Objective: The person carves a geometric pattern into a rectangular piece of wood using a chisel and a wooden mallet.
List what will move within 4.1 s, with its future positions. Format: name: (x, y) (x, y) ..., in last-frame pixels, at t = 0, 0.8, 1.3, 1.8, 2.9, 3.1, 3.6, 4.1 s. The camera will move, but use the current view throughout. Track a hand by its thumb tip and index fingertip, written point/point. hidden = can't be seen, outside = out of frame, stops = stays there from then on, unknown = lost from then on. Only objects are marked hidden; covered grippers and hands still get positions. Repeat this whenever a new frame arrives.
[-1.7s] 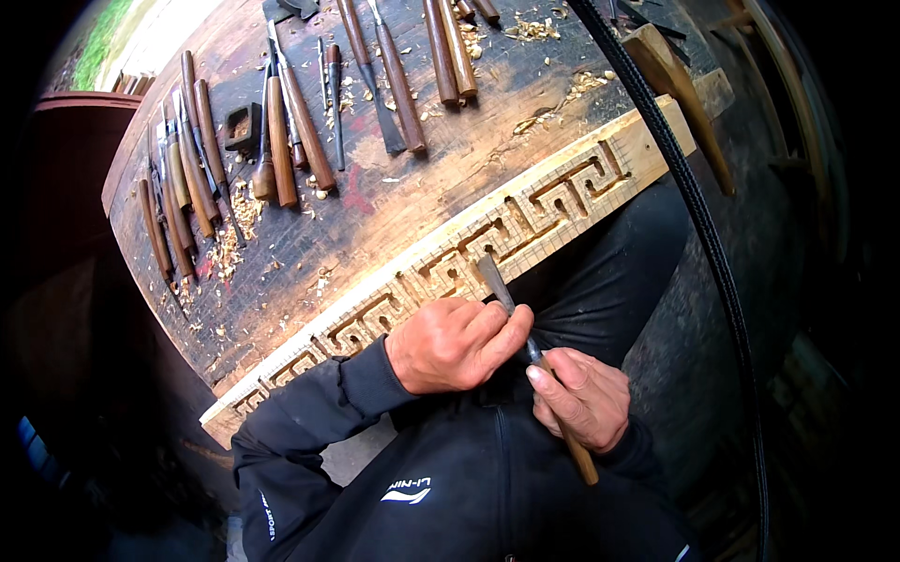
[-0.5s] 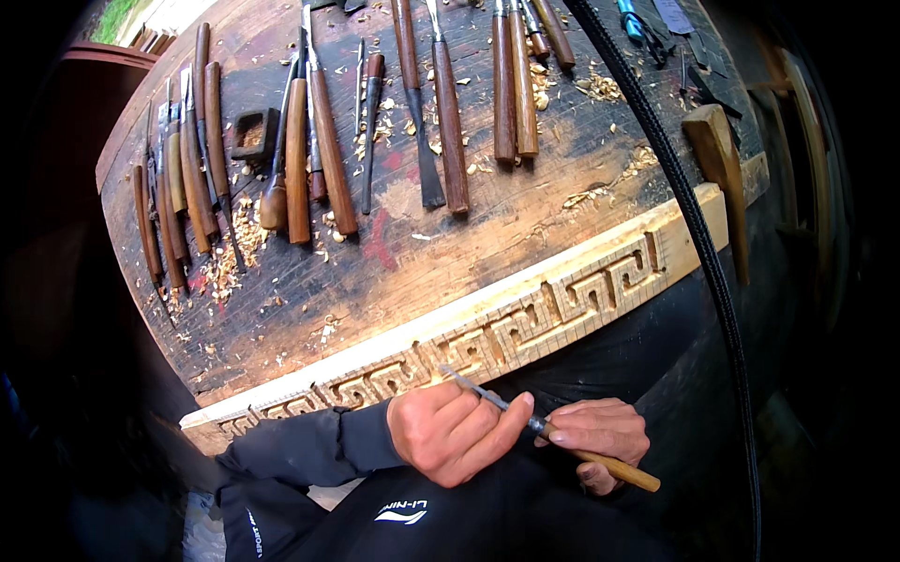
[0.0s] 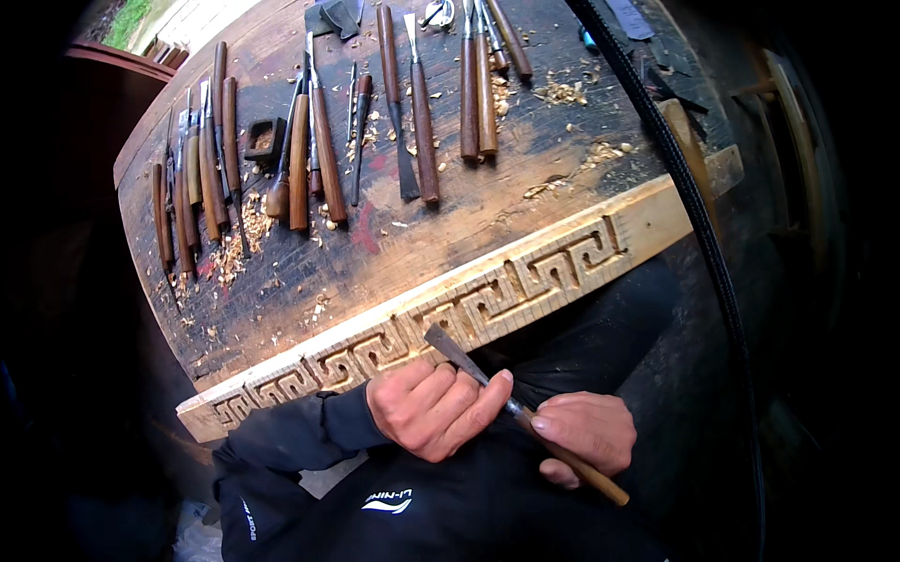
flat chisel with light wooden handle: (526, 417) (536, 408) (529, 391) (526, 384) (547, 416) (534, 407) (520, 404) (592, 343)
left hand: (475, 387)/(502, 368) (492, 375)/(523, 331) (491, 370)/(514, 320) (493, 356)/(515, 315) (511, 377)/(544, 339) (511, 370)/(535, 336) (515, 368)/(528, 333) (513, 336)/(526, 278)
right hand: (533, 473)/(540, 420) outside/(540, 486) (525, 557)/(530, 465) (517, 537)/(519, 450) (544, 555)/(539, 463) (503, 547)/(520, 453) (468, 537)/(502, 447) (576, 338)/(549, 367)

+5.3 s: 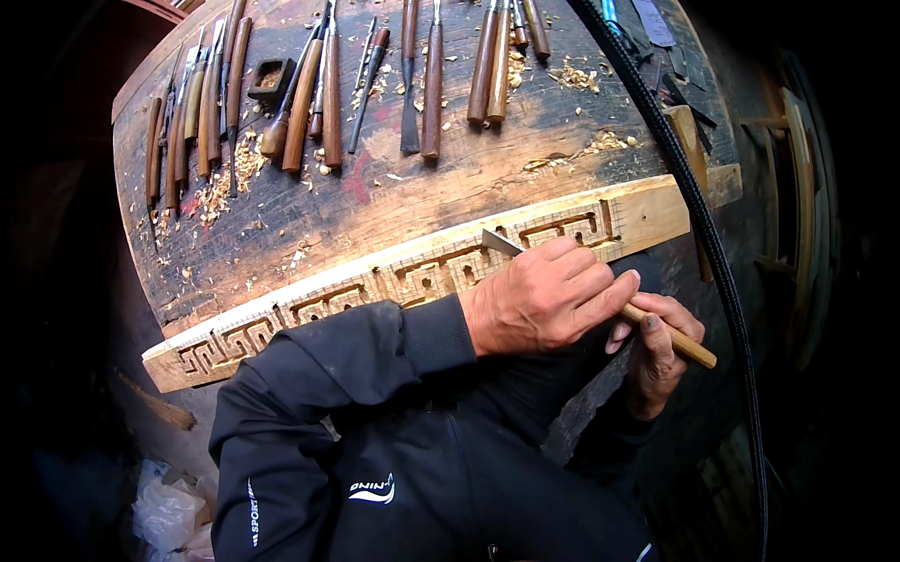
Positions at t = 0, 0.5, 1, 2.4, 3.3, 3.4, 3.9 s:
flat chisel with light wooden handle: (602, 298) (603, 251) (572, 259) (536, 394) (510, 342) (509, 341) (480, 341)
left hand: (596, 310)/(632, 272) (597, 274)/(622, 231) (613, 288)/(622, 227) (476, 379)/(507, 351) (465, 402)/(481, 296) (464, 401)/(480, 295) (462, 387)/(460, 285)
right hand: (645, 314)/(629, 290) (654, 249)/(628, 241) (628, 257)/(606, 249) (567, 473)/(575, 403) (525, 534)/(520, 446) (518, 531)/(519, 445) (372, 393)/(467, 426)

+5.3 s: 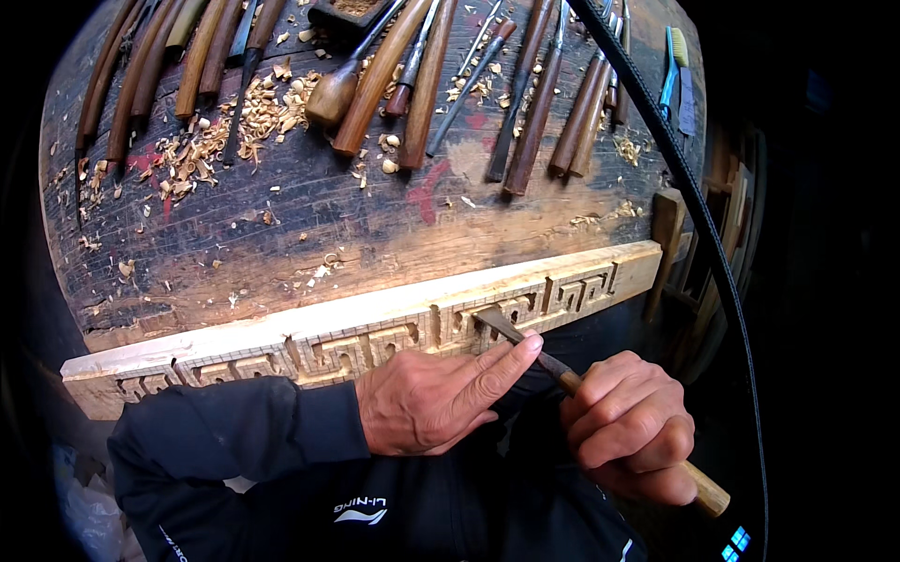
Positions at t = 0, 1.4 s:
flat chisel with light wooden handle: (588, 396) (601, 444)
left hand: (484, 419)/(532, 340) (480, 416)/(520, 374)
right hand: (696, 500)/(624, 460) (690, 511)/(610, 477)

